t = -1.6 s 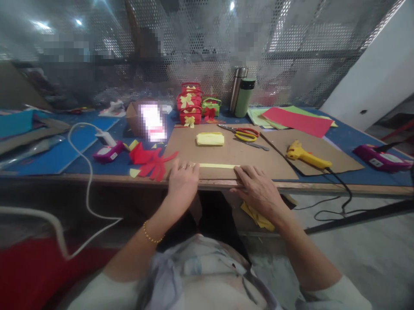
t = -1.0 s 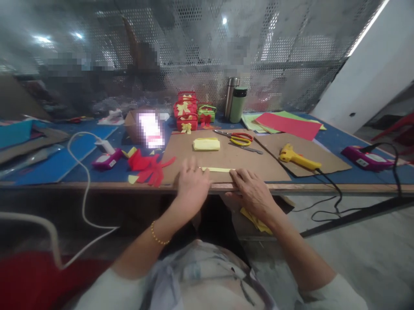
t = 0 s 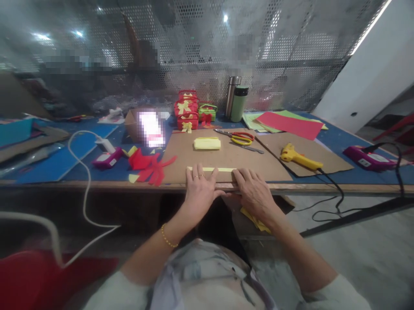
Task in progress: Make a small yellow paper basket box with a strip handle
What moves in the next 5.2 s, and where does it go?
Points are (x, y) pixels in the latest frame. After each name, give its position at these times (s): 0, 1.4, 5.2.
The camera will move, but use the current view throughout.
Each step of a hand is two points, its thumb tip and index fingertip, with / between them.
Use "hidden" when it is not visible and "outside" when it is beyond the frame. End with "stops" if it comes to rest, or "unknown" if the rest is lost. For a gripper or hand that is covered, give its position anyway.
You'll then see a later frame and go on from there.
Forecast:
yellow paper strip: (214, 170) (215, 170) (222, 160)
left hand: (221, 192)/(215, 169) (206, 193)/(199, 169) (206, 141)/(208, 134)
right hand: (225, 190)/(232, 176) (216, 184)/(216, 173) (211, 140)/(209, 135)

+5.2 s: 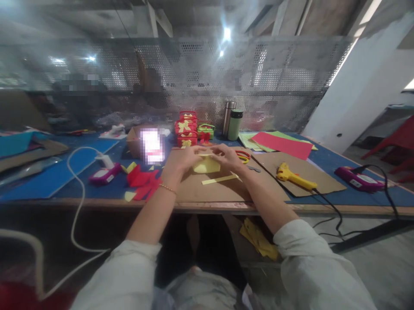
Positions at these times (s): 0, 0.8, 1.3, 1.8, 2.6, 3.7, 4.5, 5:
folded yellow paper box: (207, 163) (209, 151) (206, 157) (219, 160) (210, 160) (212, 162) stops
right hand: (210, 157)/(209, 153) (218, 152)/(219, 144) (215, 159)/(215, 156) unknown

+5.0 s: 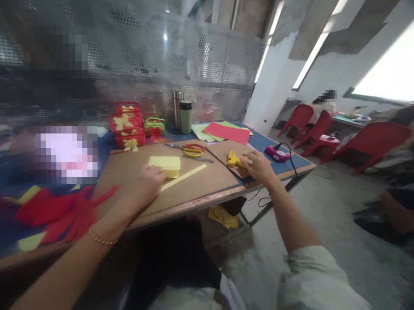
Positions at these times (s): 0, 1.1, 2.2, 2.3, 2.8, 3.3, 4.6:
yellow hot glue gun: (238, 161) (198, 169) (191, 172) (192, 172) (190, 172) hidden (182, 188)
right hand: (242, 161)/(239, 157) (203, 171)/(203, 181) (194, 173)/(199, 184) stops

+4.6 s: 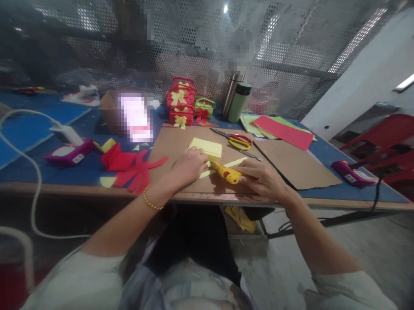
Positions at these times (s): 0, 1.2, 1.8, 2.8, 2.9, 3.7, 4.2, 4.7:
yellow paper strip: (224, 166) (224, 166) (224, 166) (224, 166) (224, 166) (224, 166) (222, 168) (234, 165)
yellow hot glue gun: (228, 174) (236, 162) (236, 162) (265, 159) (276, 156) (300, 164) (308, 168) (308, 168)
right hand: (238, 178)/(226, 173) (241, 165)/(237, 172) (241, 165)/(239, 172) (270, 164)/(258, 172) (283, 161)/(268, 169) (290, 161)/(289, 159) (226, 169)/(219, 169) (233, 163)/(230, 170)

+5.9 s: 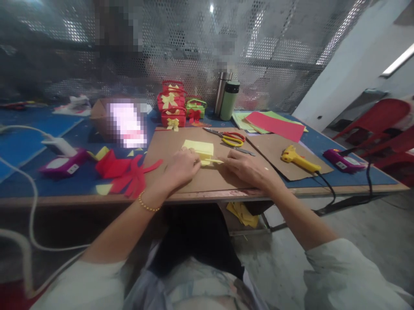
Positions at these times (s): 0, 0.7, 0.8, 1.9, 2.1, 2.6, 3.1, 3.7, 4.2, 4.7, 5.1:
left hand: (198, 161)/(198, 166) (199, 163)/(198, 166) (199, 163)/(199, 166) (201, 164)/(204, 166) (201, 164)/(204, 166) (200, 164)/(205, 161) (200, 165)/(202, 170) (201, 164)/(203, 168) (202, 164)/(204, 167) (199, 163)/(199, 168) (200, 163)/(200, 170)
right hand: (226, 164)/(216, 161) (224, 163)/(214, 159) (224, 163)/(214, 159) (223, 163)/(215, 162) (223, 164)/(216, 163) (222, 165)/(217, 163) (223, 164)/(218, 164) (223, 164)/(219, 165) (219, 162)/(216, 163) stops

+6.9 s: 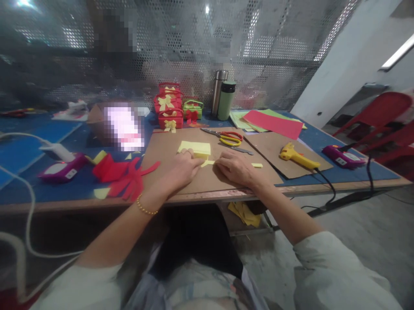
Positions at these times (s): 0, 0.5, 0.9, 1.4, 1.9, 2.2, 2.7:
yellow paper strip: (228, 163) (228, 163) (229, 163) (229, 162) (234, 103) (234, 101) (225, 96)
left hand: (200, 164)/(204, 165) (200, 165)/(203, 166) (202, 166)/(203, 165) (202, 158)/(201, 163) (201, 137)/(199, 140) (204, 137)/(204, 138) (203, 135)/(204, 139)
right hand: (218, 163)/(220, 171) (218, 163)/(219, 170) (219, 162)/(220, 170) (222, 155)/(219, 162) (233, 142)/(224, 140) (216, 127)/(213, 131) (204, 131)/(211, 138)

